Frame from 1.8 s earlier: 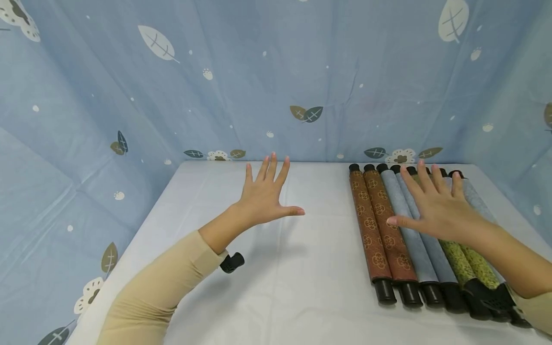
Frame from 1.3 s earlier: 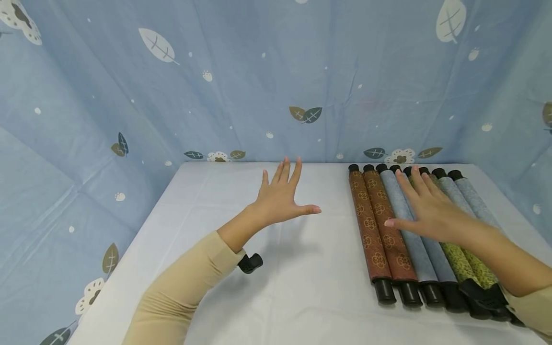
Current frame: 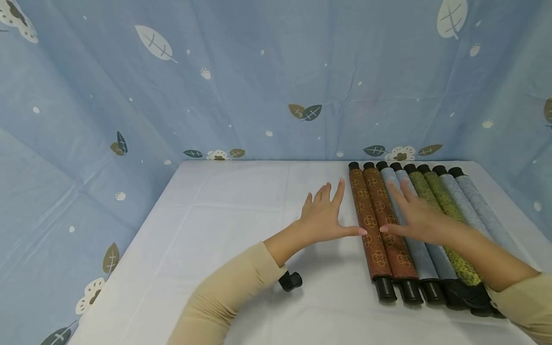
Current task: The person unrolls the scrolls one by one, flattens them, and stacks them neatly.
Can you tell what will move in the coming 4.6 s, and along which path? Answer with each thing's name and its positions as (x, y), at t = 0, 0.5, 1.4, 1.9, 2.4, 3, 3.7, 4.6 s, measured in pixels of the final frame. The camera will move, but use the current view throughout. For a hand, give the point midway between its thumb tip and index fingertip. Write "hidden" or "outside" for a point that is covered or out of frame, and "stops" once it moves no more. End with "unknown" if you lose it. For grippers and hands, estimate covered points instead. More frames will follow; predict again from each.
brown patterned scroll: (379, 225) (379, 225) (379, 225) (379, 225) (378, 223) (375, 224) (369, 227) (356, 228)
left hand: (355, 205) (369, 216) (383, 230) (385, 233) (386, 232) (380, 231) (374, 235) (359, 240)
right hand: (384, 203) (381, 211) (380, 217) (376, 217) (375, 219) (372, 219) (368, 221) (354, 224)

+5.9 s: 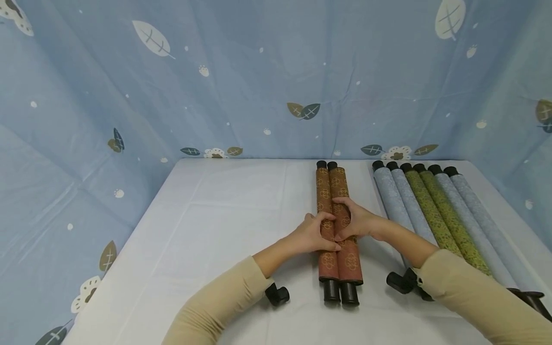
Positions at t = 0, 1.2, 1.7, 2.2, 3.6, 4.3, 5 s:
brown patterned scroll: (335, 223) (310, 222) (304, 219) (292, 216) (279, 218) stops
left hand: (338, 234) (313, 231) (305, 229) (292, 226) (277, 227) (270, 229) (270, 231)
right hand: (333, 219) (310, 216) (302, 214) (290, 212) (276, 214) (283, 217) (283, 220)

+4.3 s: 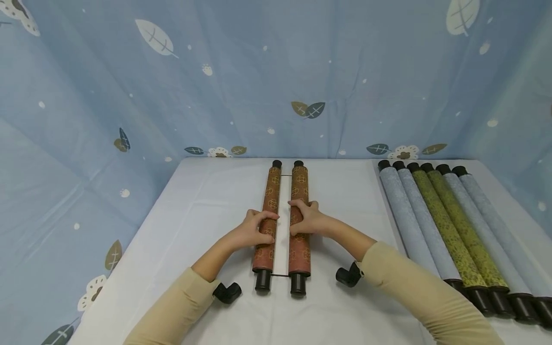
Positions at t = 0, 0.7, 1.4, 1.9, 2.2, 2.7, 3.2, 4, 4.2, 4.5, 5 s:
left hand: (274, 230) (274, 232) (268, 231) (267, 229) (261, 230) (253, 228) (253, 232) (246, 231) (243, 230) (240, 228) (234, 228)
right hand: (287, 218) (287, 221) (300, 221) (302, 221) (308, 221) (314, 219) (314, 219) (326, 220) (327, 220) (330, 219) (333, 221)

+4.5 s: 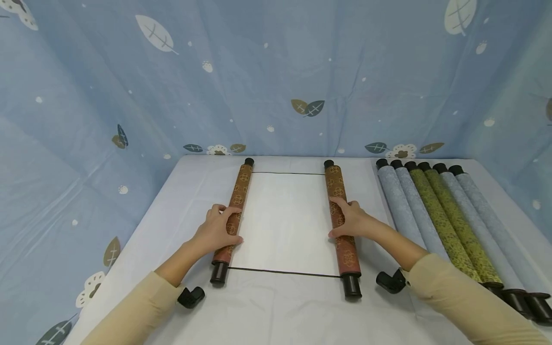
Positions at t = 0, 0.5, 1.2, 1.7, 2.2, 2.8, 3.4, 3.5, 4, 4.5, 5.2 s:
brown patterned scroll: (285, 219) (286, 220) (288, 220) (288, 220) (290, 221) (288, 220) (290, 220) (290, 220) (289, 220) (277, 217) (264, 215)
left hand: (239, 226) (234, 226) (232, 227) (226, 225) (221, 223) (217, 222) (211, 223) (211, 223) (210, 222) (198, 218) (186, 217)
right hand: (328, 217) (332, 219) (337, 218) (342, 222) (351, 219) (352, 220) (360, 218) (361, 219) (360, 219) (348, 213) (334, 212)

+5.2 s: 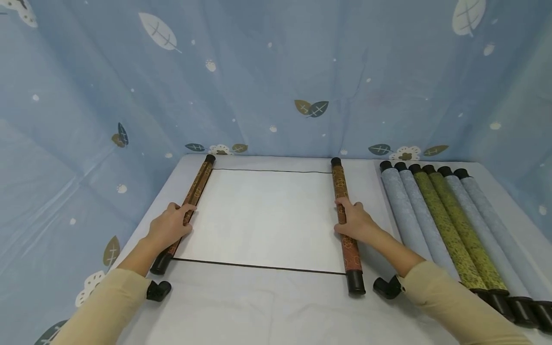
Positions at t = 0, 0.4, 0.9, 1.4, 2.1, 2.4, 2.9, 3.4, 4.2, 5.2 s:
left hand: (187, 217) (187, 217) (178, 217) (181, 214) (177, 217) (172, 215) (168, 214) (176, 213) (218, 207) (276, 209)
right hand: (336, 214) (337, 216) (331, 215) (332, 216) (337, 220) (343, 219) (345, 219) (351, 218) (376, 208) (441, 207)

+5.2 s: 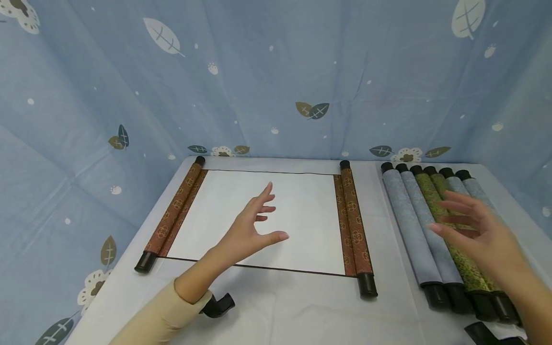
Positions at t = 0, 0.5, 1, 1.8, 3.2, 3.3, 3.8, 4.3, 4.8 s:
left hand: (278, 211) (308, 211) (337, 210) (356, 215) (399, 226) (402, 226) (409, 224) (422, 234) (435, 240)
right hand: (442, 209) (461, 209) (464, 212) (451, 219) (437, 221) (435, 221) (432, 219) (431, 220) (428, 217)

